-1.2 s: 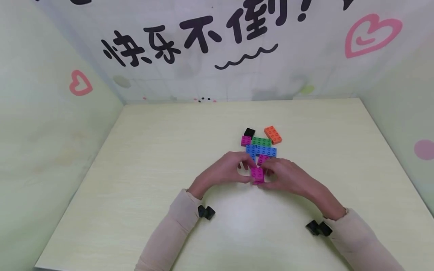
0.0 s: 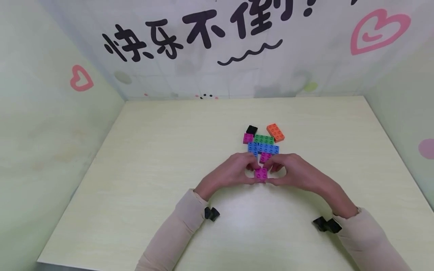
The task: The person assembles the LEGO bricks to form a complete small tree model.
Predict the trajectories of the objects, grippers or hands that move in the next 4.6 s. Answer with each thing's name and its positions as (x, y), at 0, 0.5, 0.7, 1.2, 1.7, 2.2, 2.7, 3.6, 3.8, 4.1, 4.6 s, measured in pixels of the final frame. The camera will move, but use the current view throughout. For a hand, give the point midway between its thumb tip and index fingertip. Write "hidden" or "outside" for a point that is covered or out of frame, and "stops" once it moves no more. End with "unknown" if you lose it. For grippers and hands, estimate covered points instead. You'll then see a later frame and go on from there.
magenta square brick: (265, 158) (265, 158) (265, 158) (264, 159) (270, 162) (263, 168) stops
right hand: (268, 178) (268, 180) (268, 180) (271, 167) (276, 166) (271, 172) (268, 175) (267, 175) (268, 174) (267, 174) (266, 177)

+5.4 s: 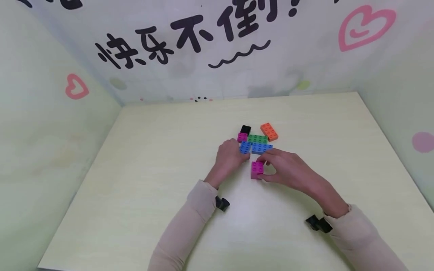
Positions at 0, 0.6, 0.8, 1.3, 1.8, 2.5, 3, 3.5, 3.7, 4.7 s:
blue rectangular brick: (245, 148) (244, 162) stops
blue rectangular brick: (262, 148) (262, 148) (262, 148) (262, 148) (262, 148) (262, 148) (262, 148) (260, 150) (270, 155) (267, 159)
left hand: (245, 153) (245, 165) (246, 167) (252, 165) (257, 165) (256, 166) (255, 168) stops
right hand: (262, 173) (261, 172) (259, 171) (258, 168) (260, 169) (260, 169) (259, 169) (263, 156) (270, 160) (267, 163)

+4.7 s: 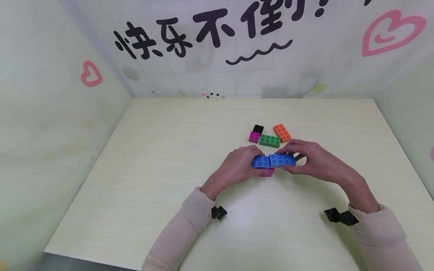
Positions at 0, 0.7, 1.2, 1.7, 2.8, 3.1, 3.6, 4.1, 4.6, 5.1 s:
green rectangular brick: (270, 141) (270, 141) (270, 141) (270, 141) (270, 141) (270, 141) (272, 141) (272, 135) (262, 151) (265, 158)
left hand: (267, 167) (268, 168) (268, 167) (269, 167) (269, 161) (266, 138) (271, 140) (271, 135) (261, 151) (263, 160)
right hand: (283, 165) (283, 166) (275, 164) (274, 165) (275, 168) stops

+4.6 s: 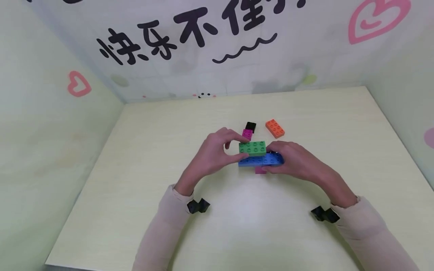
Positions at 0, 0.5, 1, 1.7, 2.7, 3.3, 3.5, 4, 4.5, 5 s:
green rectangular brick: (252, 148) (256, 155) stops
black square brick: (250, 126) (250, 126) (250, 126) (250, 126) (250, 126) (250, 126) (249, 128) (267, 125) (274, 156) (274, 156)
left hand: (250, 149) (253, 157) (254, 158) (264, 156) (262, 159) stops
right hand: (266, 165) (267, 165) (267, 165) (267, 165) (270, 157) (251, 128) (250, 129) (271, 127) (282, 160) (278, 165)

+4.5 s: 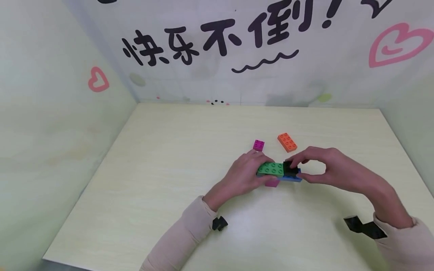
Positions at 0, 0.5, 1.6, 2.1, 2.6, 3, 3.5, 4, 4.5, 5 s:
black square brick: (290, 169) (290, 169) (292, 168) (291, 171) (291, 169) (291, 169) (292, 172) (295, 168) (296, 167) (299, 167)
orange rectangular brick: (287, 142) (287, 142) (287, 142) (287, 142) (289, 141) (294, 133) (285, 161) (283, 164) (284, 164) (289, 165)
right hand: (299, 174) (295, 178) (292, 173) (297, 141) (292, 146) (298, 139) (292, 166) (289, 169) (291, 171) (293, 171)

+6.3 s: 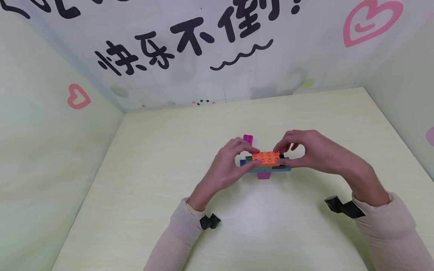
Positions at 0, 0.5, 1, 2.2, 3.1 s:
blue rectangular brick: (245, 166) (246, 165) (249, 168) (254, 170) hidden
magenta square brick: (248, 139) (248, 139) (248, 139) (267, 154) (268, 154)
left hand: (260, 160) (260, 160) (245, 137) (266, 157) (271, 158)
right hand: (281, 160) (275, 163) (274, 166) stops

